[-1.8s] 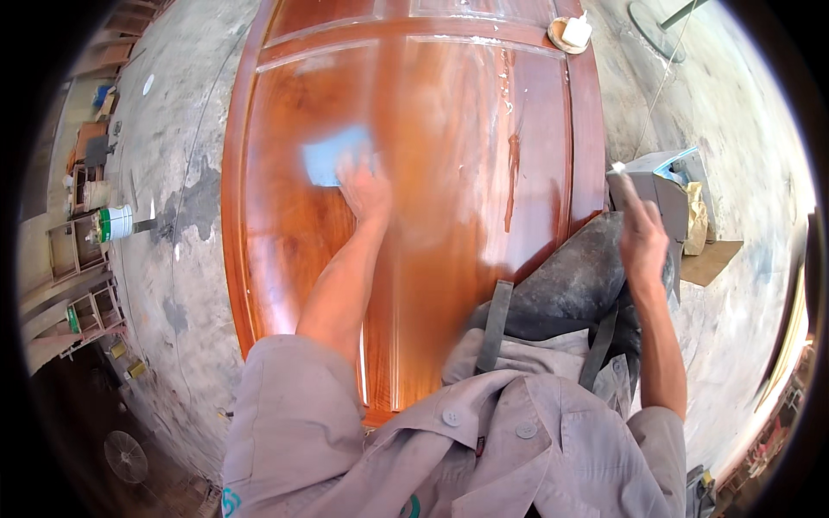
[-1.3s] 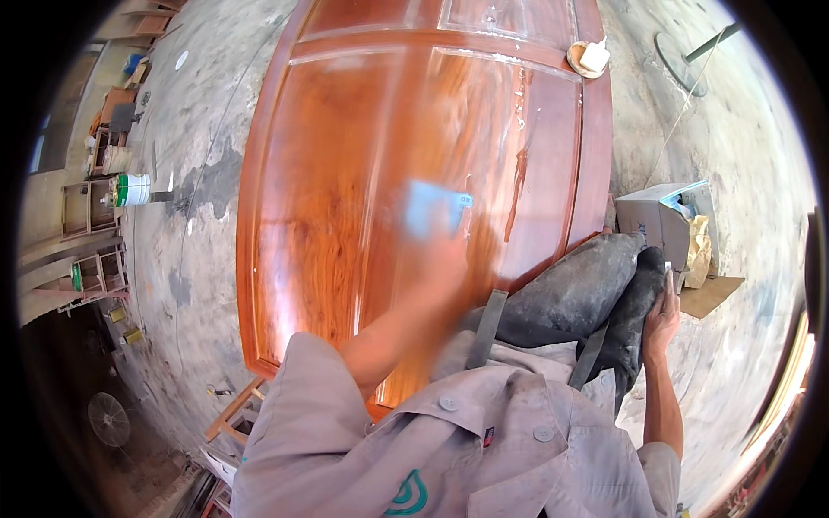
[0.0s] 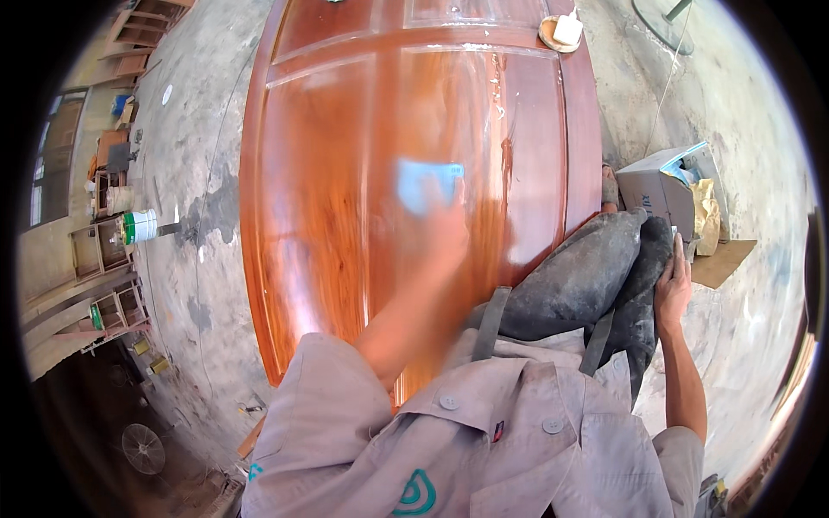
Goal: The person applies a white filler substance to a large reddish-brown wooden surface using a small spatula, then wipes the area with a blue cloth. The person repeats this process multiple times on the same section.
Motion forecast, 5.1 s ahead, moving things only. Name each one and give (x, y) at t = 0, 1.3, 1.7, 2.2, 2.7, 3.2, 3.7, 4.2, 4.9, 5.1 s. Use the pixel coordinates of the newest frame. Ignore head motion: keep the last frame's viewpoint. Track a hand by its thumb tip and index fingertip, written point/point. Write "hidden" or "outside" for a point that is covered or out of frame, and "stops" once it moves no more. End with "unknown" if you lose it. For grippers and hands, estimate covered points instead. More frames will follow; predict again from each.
blue sanding cloth: (429, 186) (450, 176) (450, 206) (442, 183) (442, 189) (444, 58) (451, 67) (449, 57) (467, 55) (469, 71)
small metal spatula: (675, 236) (681, 240) (686, 246) (682, 238) (682, 237) (681, 240) (685, 245) (683, 243) (681, 238) (688, 248)
left hand: (447, 239)/(452, 210) (473, 202)/(483, 174) (464, 222)/(473, 194) (460, 223)/(465, 194) (459, 214)/(467, 186) (465, 86)/(475, 68) (462, 94)/(470, 71) (467, 88)/(471, 69) (483, 86)/(487, 62) (480, 90)/(487, 68)

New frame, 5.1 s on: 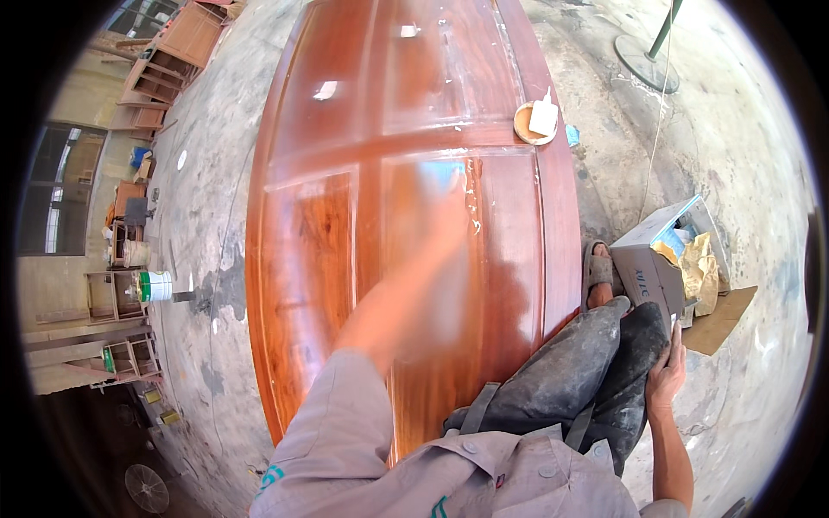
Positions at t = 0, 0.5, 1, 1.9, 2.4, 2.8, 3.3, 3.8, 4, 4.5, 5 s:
blue sanding cloth: (440, 176) (441, 169) (445, 206) (340, 243) (335, 232) stops
small metal spatula: (674, 322) (670, 317) (678, 321) (611, 262) (460, 196) (458, 190) (458, 185) (456, 193) (456, 185) (450, 167) (450, 172)
left hand: (453, 196)/(458, 170) (452, 214)/(461, 186) (450, 233)/(460, 201) (372, 252)/(362, 234) (364, 236)/(353, 219) stops
right hand: (669, 345)/(677, 319) (668, 344)/(676, 320) (671, 346)/(680, 320) (615, 296)/(615, 263) (478, 222)/(462, 194) (479, 217)/(460, 188) (480, 212)/(461, 185) (481, 218)/(460, 191) (480, 213)/(460, 186) (470, 189)/(452, 165) (473, 195)/(454, 171)

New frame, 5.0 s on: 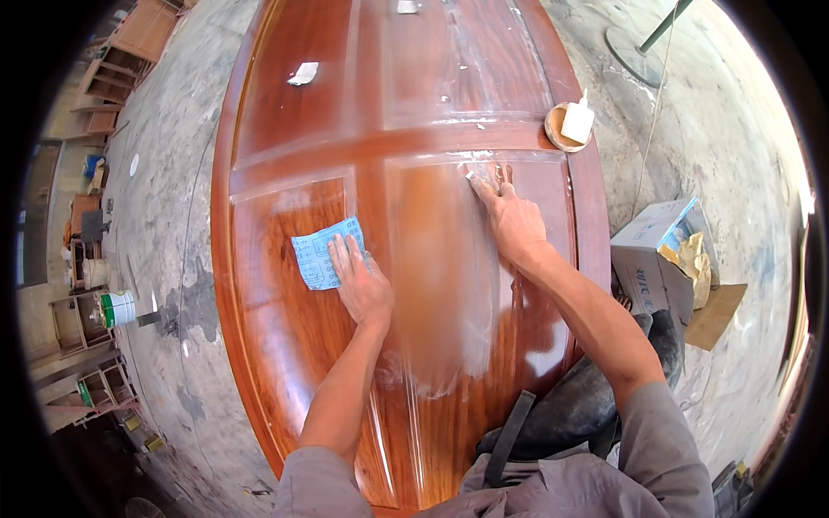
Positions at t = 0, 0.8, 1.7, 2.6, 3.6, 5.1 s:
blue sanding cloth: (328, 254) (329, 253) (328, 252) (328, 251) (438, 232) (433, 173)
small metal spatula: (473, 179) (479, 171) (480, 195) (480, 224) (675, 315) (682, 312)
left hand: (367, 255)/(349, 235) (367, 255)/(349, 235) (366, 255)/(349, 233) (366, 254)/(348, 234) (454, 259)/(453, 225) (466, 208)/(461, 181)
right hand: (500, 207)/(477, 177) (504, 200)/(485, 172) (511, 227)/(486, 196) (510, 258)/(486, 223) (675, 335)/(686, 310) (681, 336)/(689, 310)

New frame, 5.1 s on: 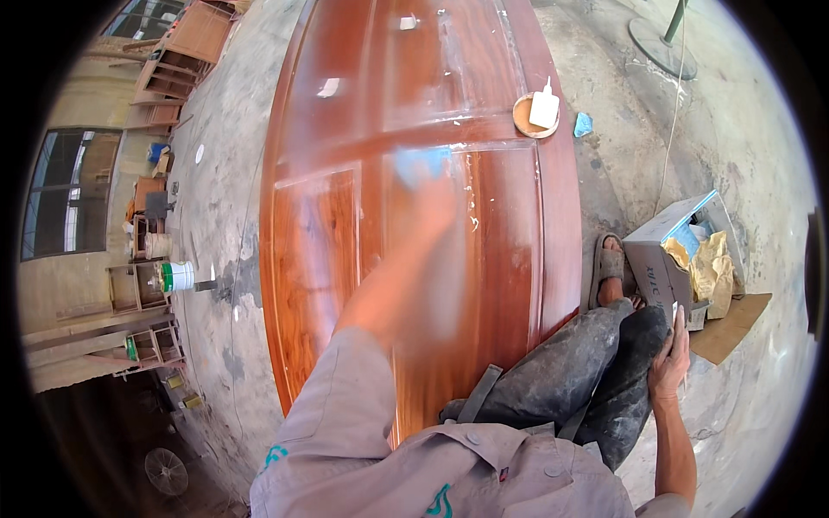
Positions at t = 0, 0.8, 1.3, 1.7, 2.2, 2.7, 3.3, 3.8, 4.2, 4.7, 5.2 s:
blue sanding cloth: (422, 166) (421, 178) (433, 179) (437, 167) (439, 187) (435, 175) (444, 183) (448, 213) (450, 339) (452, 211) (448, 179)
left hand: (450, 195)/(449, 172) (444, 191)/(444, 168) (457, 192)/(457, 169) (461, 192)/(462, 168) (461, 200)/(465, 176) (462, 213)/(464, 186) (464, 213)/(468, 185) (462, 242)/(469, 214) (467, 367)/(475, 340) (465, 261)/(479, 231) (472, 213)/(480, 187)
right hand: (673, 338)/(683, 309) (675, 341)/(684, 311) (673, 340)/(682, 311) (676, 335)/(683, 309) (676, 337)/(683, 311) (674, 331)/(683, 303) (675, 330)/(684, 303) (675, 329)/(684, 303) (674, 324)/(681, 299) (674, 321)/(681, 296) (674, 329)/(684, 303)

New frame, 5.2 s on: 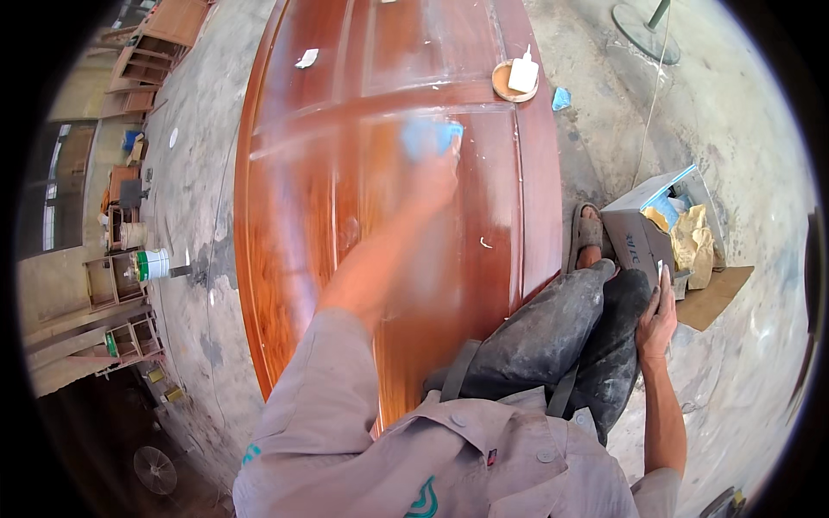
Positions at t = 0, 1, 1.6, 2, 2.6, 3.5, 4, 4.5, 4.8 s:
blue sanding cloth: (430, 140) (442, 308) (358, 293) (316, 209) stops
small metal spatula: (661, 269) (663, 272) (648, 280) (505, 242) (481, 227) (480, 222) (476, 208) (478, 203) (480, 197)
left hand: (454, 174)/(462, 149) (457, 317)/(472, 293) (388, 309)/(379, 286) (348, 200)/(325, 191) stops
right hand: (661, 291)/(669, 265) (662, 294)/(670, 270) (643, 298)/(653, 276) (512, 263)/(508, 232) (493, 254)/(485, 228) (493, 246)/(483, 217) (491, 237)/(480, 209) (488, 233)/(481, 205) (491, 225)/(484, 199)

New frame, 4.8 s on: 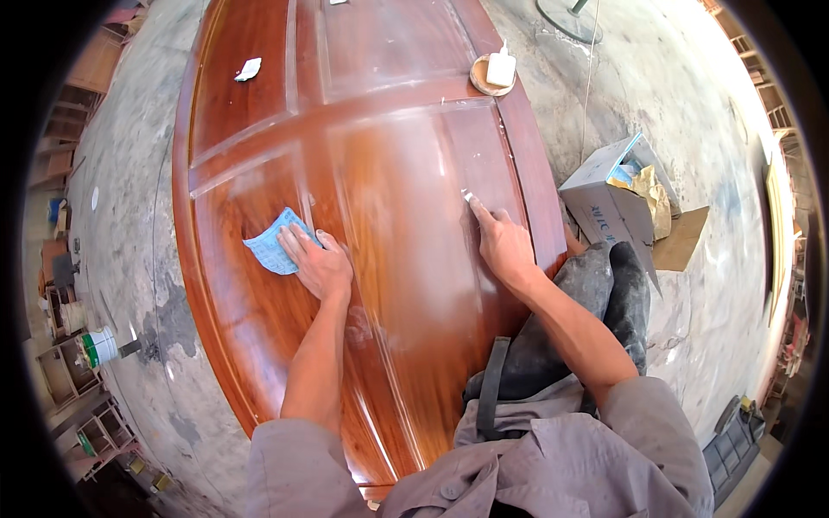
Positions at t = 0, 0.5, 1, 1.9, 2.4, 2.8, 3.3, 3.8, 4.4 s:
small metal spatula: (470, 198) (459, 147) (457, 157) (452, 143) (447, 129) (448, 136) (446, 122) (451, 134) (450, 149)
right hand: (487, 225)/(475, 199) (479, 174)/(464, 149) (476, 184)/(462, 155) (473, 163)/(455, 139) (472, 160)/(454, 133) (470, 156)/(450, 134) (468, 145)/(450, 123) (472, 153)/(454, 132) (474, 165)/(454, 142)

